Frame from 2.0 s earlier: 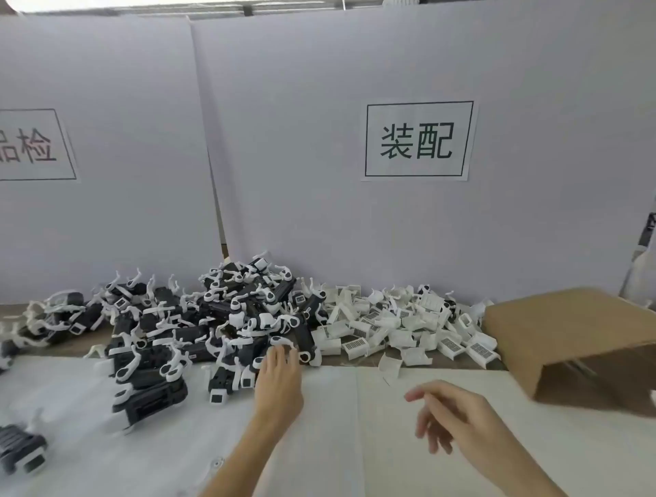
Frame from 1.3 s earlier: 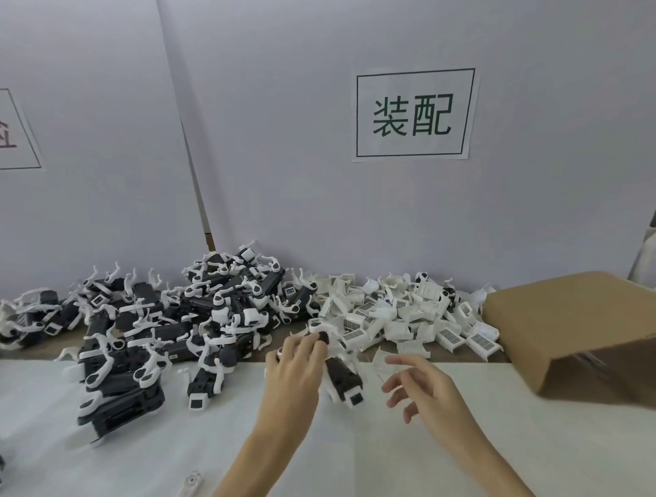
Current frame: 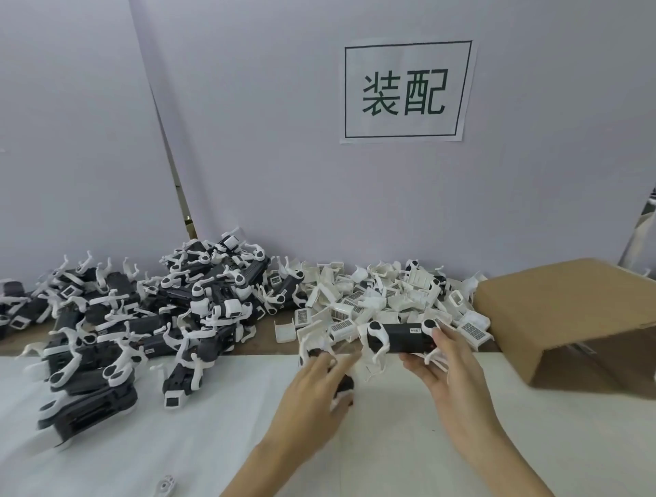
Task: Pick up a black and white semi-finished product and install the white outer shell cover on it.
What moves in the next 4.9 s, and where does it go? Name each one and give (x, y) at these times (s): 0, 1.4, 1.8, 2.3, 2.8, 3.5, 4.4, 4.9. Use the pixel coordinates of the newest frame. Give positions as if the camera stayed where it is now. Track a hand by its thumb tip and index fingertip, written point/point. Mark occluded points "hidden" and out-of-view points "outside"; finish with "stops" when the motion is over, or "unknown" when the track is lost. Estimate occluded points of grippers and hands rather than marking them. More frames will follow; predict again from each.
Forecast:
black and white robot dog body: (402, 338) (360, 358) (362, 356) (358, 362) (365, 364) (370, 359) (362, 354) (371, 365)
black and white robot dog body: (333, 377) (259, 354) stops
left hand: (356, 392)/(362, 348) (338, 347)/(344, 348) (321, 349)/(337, 338) (346, 355)/(335, 341) (394, 385)/(359, 341) (363, 374)/(349, 339) (341, 353)/(342, 343) (378, 377)/(364, 336)
right hand: (434, 331)/(424, 325) (377, 362)/(370, 358) (382, 382)/(385, 326) (386, 354)/(367, 356) (366, 385)/(356, 352) (379, 378)/(382, 337) (387, 364)/(381, 340) (381, 387)/(376, 347)

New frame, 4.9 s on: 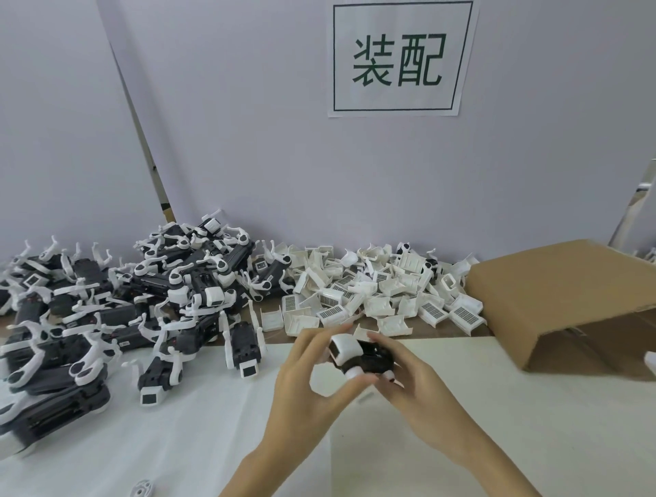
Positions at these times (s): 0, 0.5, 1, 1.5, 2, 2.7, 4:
black and white robot dog body: (364, 357) (368, 359) (344, 374) (310, 357) (319, 367) (330, 370) (332, 372)
white shell cover with grid: (360, 336) (360, 336) (360, 336) (361, 338) (384, 338) (381, 339) (342, 365)
left hand: (372, 371)/(356, 327) (334, 340)/(360, 329) (355, 414)/(335, 342) (309, 355)/(287, 341) (318, 369)/(297, 350) (330, 375)/(309, 348) (339, 380)/(322, 346)
right hand: (373, 379)/(368, 336) (375, 381)/(370, 337) (344, 400)/(362, 342) (403, 358)/(349, 325) (379, 336)/(377, 329) (363, 350)/(373, 315) (344, 384)/(332, 336)

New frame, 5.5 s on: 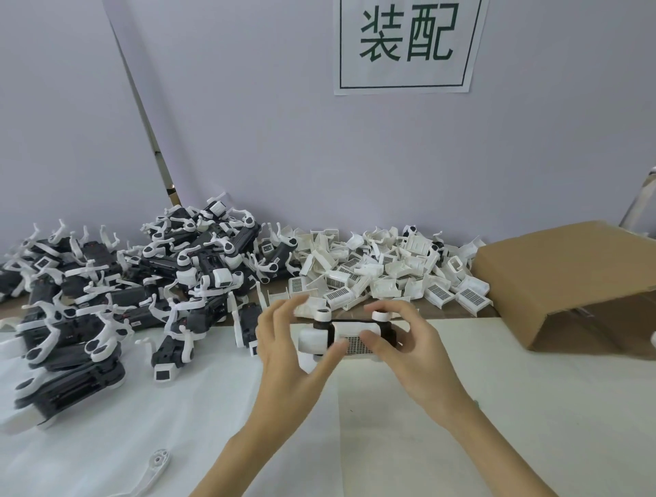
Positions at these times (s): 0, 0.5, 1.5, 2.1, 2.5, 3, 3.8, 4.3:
black and white robot dog body: (348, 337) (343, 332) (340, 343) (351, 330) (359, 324) (343, 341) (343, 345) (341, 349)
white shell cover with grid: (355, 339) (347, 335) (347, 343) (353, 329) (362, 323) (345, 334) (346, 338) (353, 351)
left hand: (346, 347)/(317, 300) (334, 344)/(325, 304) (335, 326)/(329, 316) (323, 336)/(321, 322) (320, 360)/(314, 308) (340, 354)/(336, 323) (342, 351)/(344, 328) (349, 344)/(329, 306)
right hand: (360, 331)/(366, 309) (354, 335)/(355, 308) (368, 322)/(354, 304) (370, 346)/(366, 309) (373, 342)/(375, 308) (356, 348)/(356, 315) (350, 357)/(351, 332) (347, 374)/(349, 332)

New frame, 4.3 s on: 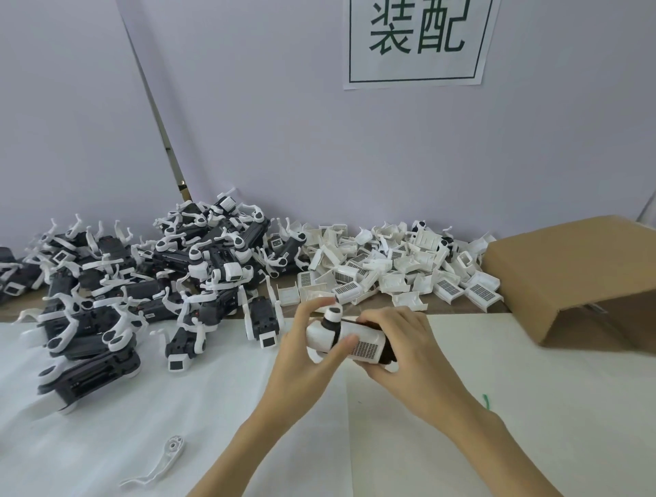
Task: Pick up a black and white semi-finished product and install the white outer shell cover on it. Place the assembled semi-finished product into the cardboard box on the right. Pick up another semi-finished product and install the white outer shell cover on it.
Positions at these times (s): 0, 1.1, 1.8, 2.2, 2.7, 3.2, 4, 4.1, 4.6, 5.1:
black and white robot dog body: (351, 341) (352, 332) (358, 332) (343, 326) (347, 331) (359, 334) hidden hidden hidden hidden
black and white robot dog body: (263, 318) (263, 318) (263, 318) (263, 318) (263, 318) (263, 318) (263, 318) (273, 311) (357, 315) (371, 335)
white shell cover with grid: (362, 343) (360, 329) (364, 321) (346, 317) (349, 330) (364, 328) hidden hidden hidden hidden
left hand: (359, 336)/(338, 299) (356, 337)/(337, 317) (335, 312)/(338, 323) (328, 310)/(330, 315) (336, 354)/(335, 300) (351, 338)/(341, 300) (298, 347)/(286, 319) (299, 351)/(287, 334) (338, 334)/(313, 334) (345, 327)/(337, 310)
right hand: (356, 366)/(358, 325) (366, 341)/(355, 311) (368, 346)/(353, 311) (365, 330)/(358, 320) (374, 356)/(369, 297) (370, 350)/(361, 318) (435, 284)/(418, 290) (420, 301)/(403, 307) (386, 305)/(372, 311) (384, 323)/(368, 322)

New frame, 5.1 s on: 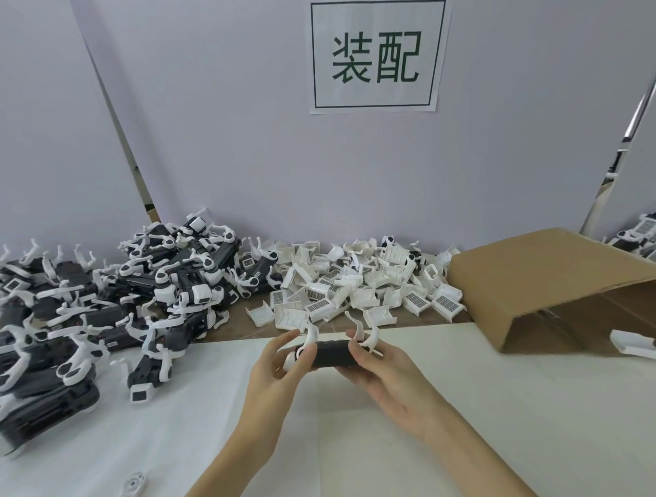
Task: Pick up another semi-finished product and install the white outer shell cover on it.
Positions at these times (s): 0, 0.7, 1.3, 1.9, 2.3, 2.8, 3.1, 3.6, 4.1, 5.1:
black and white robot dog body: (333, 353) (327, 340) (330, 348) (339, 358) (339, 349) (328, 356) (328, 352) (323, 338) (325, 359) (330, 349)
left hand: (312, 345)/(305, 329) (308, 374)/(308, 324) (315, 344)/(320, 338) (364, 374)/(338, 326) (317, 347)/(323, 321) (319, 385)/(308, 327) (317, 378)/(306, 327) (318, 365)/(304, 322) (335, 374)/(303, 319) (314, 375)/(315, 330)
right hand: (350, 340)/(336, 339) (372, 349)/(349, 316) (347, 345)/(342, 330) (342, 373)/(326, 338) (339, 367)/(339, 325) (350, 376)/(344, 320) (349, 368)/(349, 315) (354, 335)/(356, 310) (350, 349)/(342, 338) (362, 340)/(351, 338)

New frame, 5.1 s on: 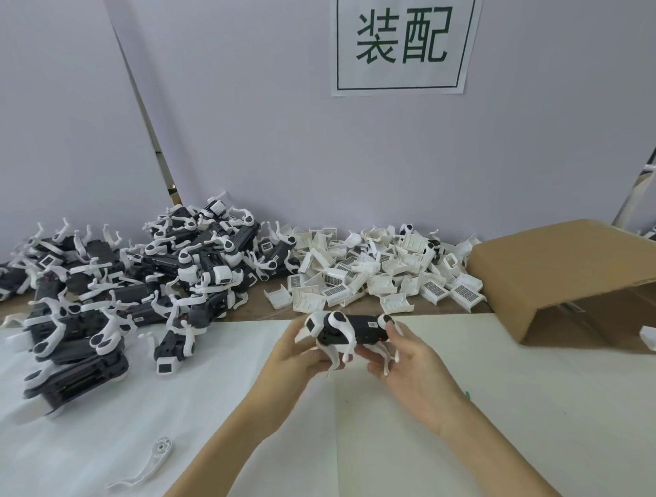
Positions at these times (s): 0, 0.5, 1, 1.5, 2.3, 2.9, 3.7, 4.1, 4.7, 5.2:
black and white robot dog body: (351, 330) (343, 328) (346, 338) (344, 333) (315, 329) (334, 337) (335, 329) (346, 349) stops
white shell cover with grid: (396, 303) (396, 303) (396, 303) (395, 304) (395, 306) (388, 316) (347, 324) (355, 343) (345, 348) (348, 349)
left hand: (332, 356)/(333, 313) (338, 338)/(327, 310) (326, 317)/(342, 317) (340, 365)/(322, 298) (301, 326)/(304, 331) (320, 335)/(323, 336) (327, 340)/(326, 320) (336, 352)/(339, 321) (334, 343)/(325, 310) (337, 346)/(327, 310)
right hand: (381, 324)/(369, 322) (365, 330)/(362, 296) (359, 342)/(344, 316) (358, 354)/(370, 303) (400, 318)/(398, 314) (385, 316)/(386, 297) (349, 333)/(356, 314) (349, 361)/(343, 340) (343, 359)/(342, 314) (350, 348)/(350, 334)

